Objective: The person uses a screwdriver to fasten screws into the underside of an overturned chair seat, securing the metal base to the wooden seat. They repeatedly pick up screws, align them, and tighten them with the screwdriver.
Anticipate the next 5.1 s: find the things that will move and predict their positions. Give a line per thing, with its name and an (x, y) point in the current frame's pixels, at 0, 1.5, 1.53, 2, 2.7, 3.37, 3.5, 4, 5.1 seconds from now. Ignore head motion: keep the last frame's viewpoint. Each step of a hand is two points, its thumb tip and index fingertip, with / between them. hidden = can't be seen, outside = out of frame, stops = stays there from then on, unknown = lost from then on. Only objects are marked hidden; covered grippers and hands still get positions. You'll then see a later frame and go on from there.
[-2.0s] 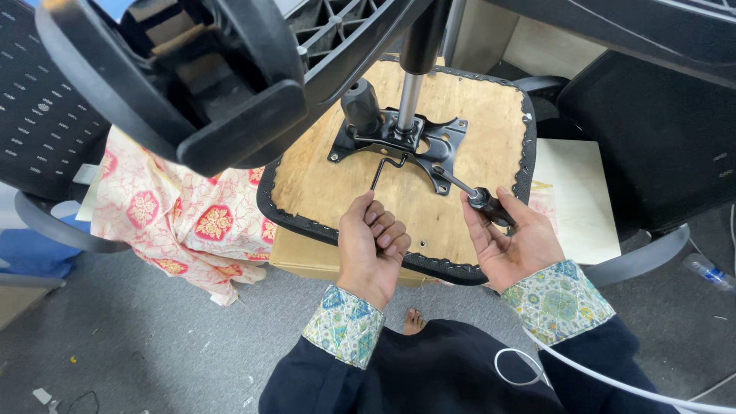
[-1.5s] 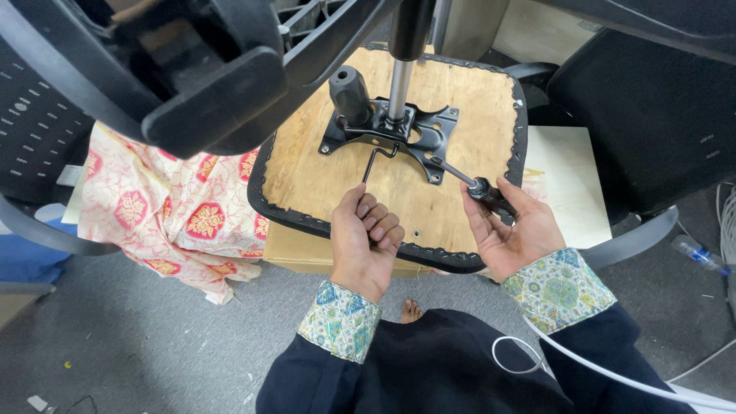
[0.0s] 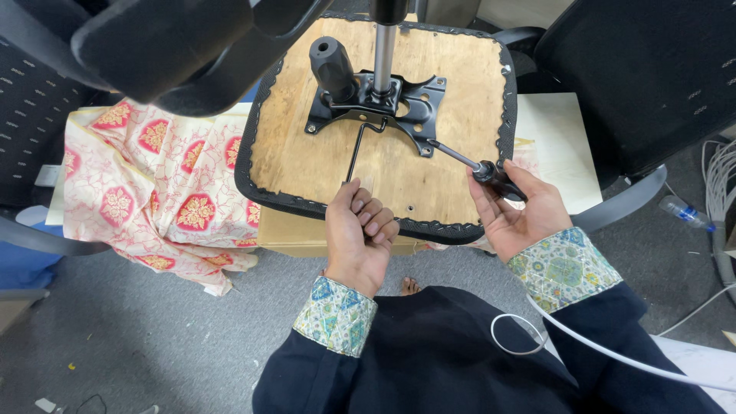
black-handled screwdriver: (483, 171) (450, 170) (449, 169) (409, 164) (340, 161) (310, 161) (302, 160) (303, 150) (275, 153)
handful of brass screws: hidden (350, 235) (348, 234) (319, 229) (268, 209) (240, 189) (235, 188) (238, 189) (231, 166)
left hand: (356, 180)/(353, 209) (331, 206)/(359, 191) (329, 207)/(357, 190) (299, 202)/(326, 180) (250, 177)/(274, 168) (228, 156)/(254, 151) (224, 152)/(254, 146) (230, 154)/(253, 150) (218, 126)/(246, 121)
right hand: (510, 162)/(499, 168) (489, 148)/(479, 152) (486, 146)/(479, 151) (442, 138)/(438, 142) (376, 139)/(366, 147) (326, 137)/(362, 128) (317, 138)/(351, 116) (334, 125)/(349, 117) (230, 166)/(259, 159)

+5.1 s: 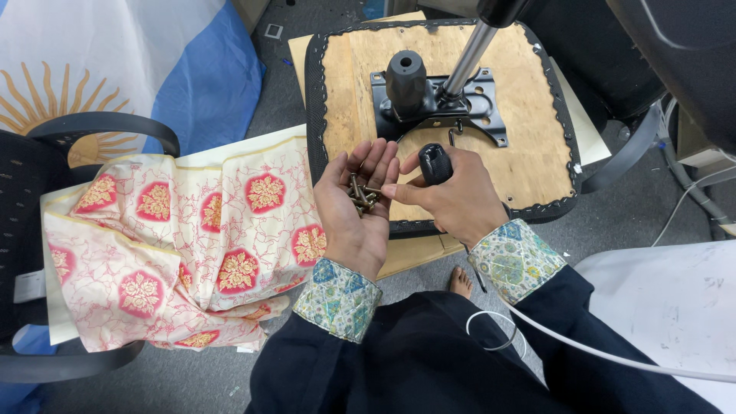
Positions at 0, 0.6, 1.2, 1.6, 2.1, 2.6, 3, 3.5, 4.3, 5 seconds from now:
black-handled screwdriver: (435, 164) (417, 184) (430, 181) (465, 237) (460, 241) (462, 237) (479, 225) (472, 177) (463, 229) (485, 229)
handful of brass screws: (362, 195) (369, 198) (365, 203) (376, 211) hidden hidden hidden hidden hidden (440, 252)
single brass screw: hidden hidden hidden (431, 168) (420, 176) (423, 173) (422, 174) (433, 169) (451, 162) (477, 165)
left hand: (339, 157)/(367, 145) (350, 162)/(376, 151) (348, 168)/(370, 157) (370, 173)/(388, 160) (405, 173)/(421, 177) (418, 167)/(427, 177) (426, 178)/(416, 183) (431, 205)/(421, 199) (444, 206)/(447, 241) (447, 202)/(464, 228)
right hand: (389, 192)/(407, 177) (388, 210)/(395, 189) (395, 200)/(400, 186) (445, 172)/(443, 165) (432, 183)/(442, 176) (435, 175)/(437, 172) (435, 159)/(439, 174) (434, 196)/(440, 195) (466, 164)/(466, 166) (492, 165)/(499, 173)

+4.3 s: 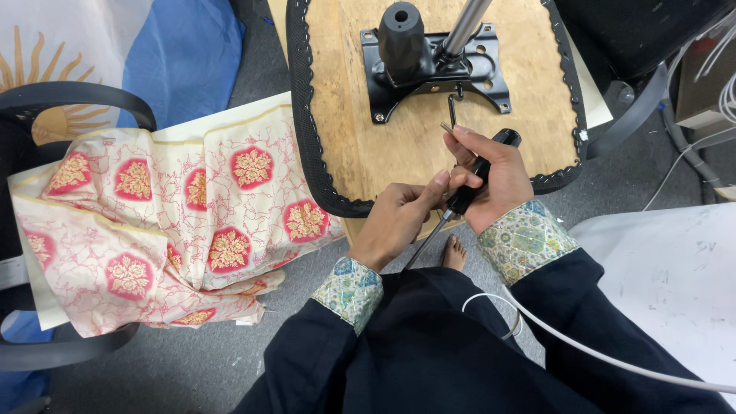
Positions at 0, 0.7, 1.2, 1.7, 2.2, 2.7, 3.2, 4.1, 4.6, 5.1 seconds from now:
black-handled screwdriver: (460, 201) (483, 201) (525, 198) (595, 171) (530, 132) (519, 145) (510, 155) (505, 150) (511, 143) (519, 139)
handful of brass screws: hidden (435, 226) (455, 206) (477, 211) hidden hidden hidden hidden hidden hidden
single brass screw: (447, 129) (476, 132) (503, 130) (536, 134) (509, 153) (506, 163) hidden hidden hidden hidden
left hand: (440, 177)/(443, 215) (443, 173)/(460, 201) (443, 166)/(477, 162) (460, 170)/(473, 189) (448, 176)/(458, 209) (414, 199)/(441, 221) (494, 185)/(484, 204) (490, 167)/(489, 181) (515, 153)/(496, 159) (503, 156)/(490, 164)
right hand: (464, 131)/(464, 134) (492, 131)/(499, 140) (528, 127)/(529, 131) (550, 139)/(547, 135) (517, 153)/(516, 151) (515, 158)/(511, 155) (515, 163)/(513, 162) (496, 169)/(512, 162) (505, 159)/(512, 148) (509, 160)/(520, 148)

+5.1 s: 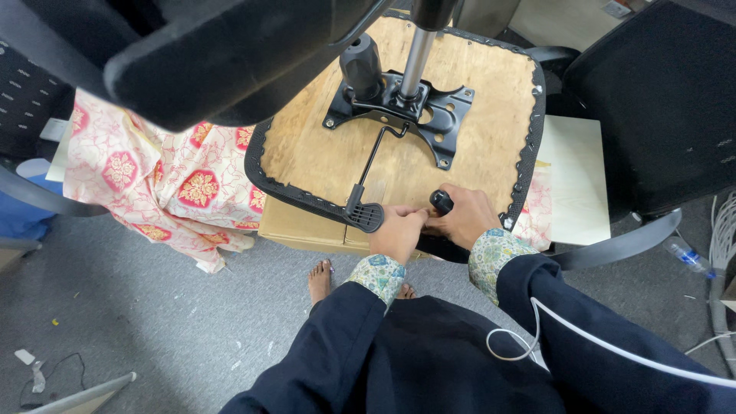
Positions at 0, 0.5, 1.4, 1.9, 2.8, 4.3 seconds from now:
black-handled screwdriver: (442, 202) (439, 204) (442, 207) (444, 205) (460, 196) (449, 215)
left hand: (424, 211)/(417, 215) (424, 209)/(413, 213) (424, 218)/(420, 215) (424, 218)/(427, 212) (426, 219)/(427, 214) (414, 224)/(405, 213)
right hand: (422, 215)/(442, 211) (428, 218)/(431, 205) (431, 219)/(433, 203) (428, 219)/(435, 204) (435, 216)/(447, 206) (414, 220)/(423, 219)

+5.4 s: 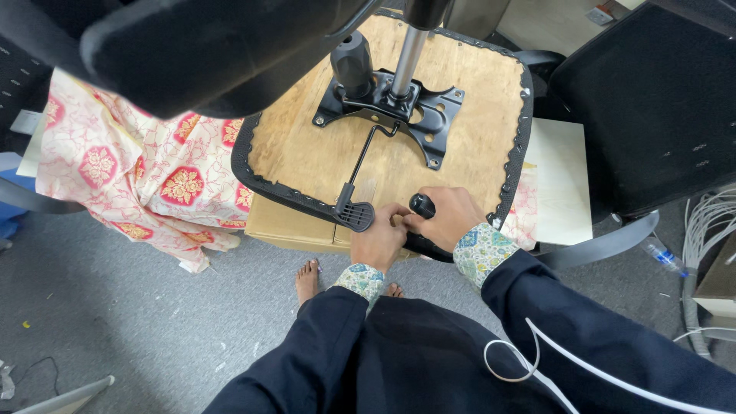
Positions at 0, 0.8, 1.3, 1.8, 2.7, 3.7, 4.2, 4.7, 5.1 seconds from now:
black-handled screwdriver: (423, 206) (423, 206) (420, 205) (420, 205) (501, 180) (477, 192) (460, 183) (451, 177) (454, 166)
left hand: (402, 225)/(404, 213) (407, 221)/(407, 210) (400, 223)/(404, 210) (405, 223)/(405, 211) (423, 221)/(415, 214) stops
right hand: (405, 219)/(419, 214) (411, 223)/(418, 212) (406, 217)/(417, 212) (409, 209)/(418, 212) (512, 158)/(546, 148) (465, 190)/(499, 169) (435, 179)/(469, 148) (428, 176)/(449, 149) (443, 167)/(449, 126)

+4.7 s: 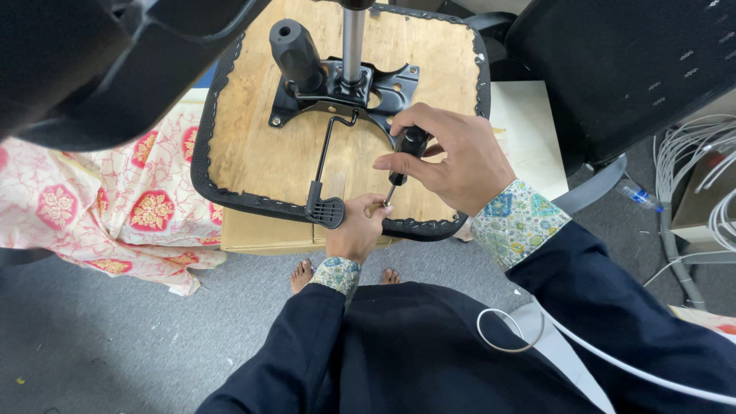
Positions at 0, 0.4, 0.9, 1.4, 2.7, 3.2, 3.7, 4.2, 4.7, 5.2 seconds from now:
black-handled screwdriver: (403, 164) (404, 153) (404, 156) (402, 149) (388, 165) (404, 162) (414, 166) (399, 167) (396, 166) (403, 170)
left hand: (391, 208)/(384, 200) (391, 208)/(383, 201) (390, 209)/(384, 203) (389, 208)/(382, 199) (389, 216)/(381, 205) (362, 210)/(350, 242) (359, 208)/(341, 251) (352, 239)/(357, 208) (362, 203)/(351, 239) (361, 210)/(354, 240)
right hand: (379, 167)/(396, 135) (392, 156)/(393, 111) (377, 152)/(401, 130) (354, 152)/(390, 140) (368, 173)/(387, 139) (390, 141)/(392, 128) (390, 137)/(415, 126) (377, 164)/(406, 135) (380, 162)/(382, 138) (365, 168)/(389, 149)

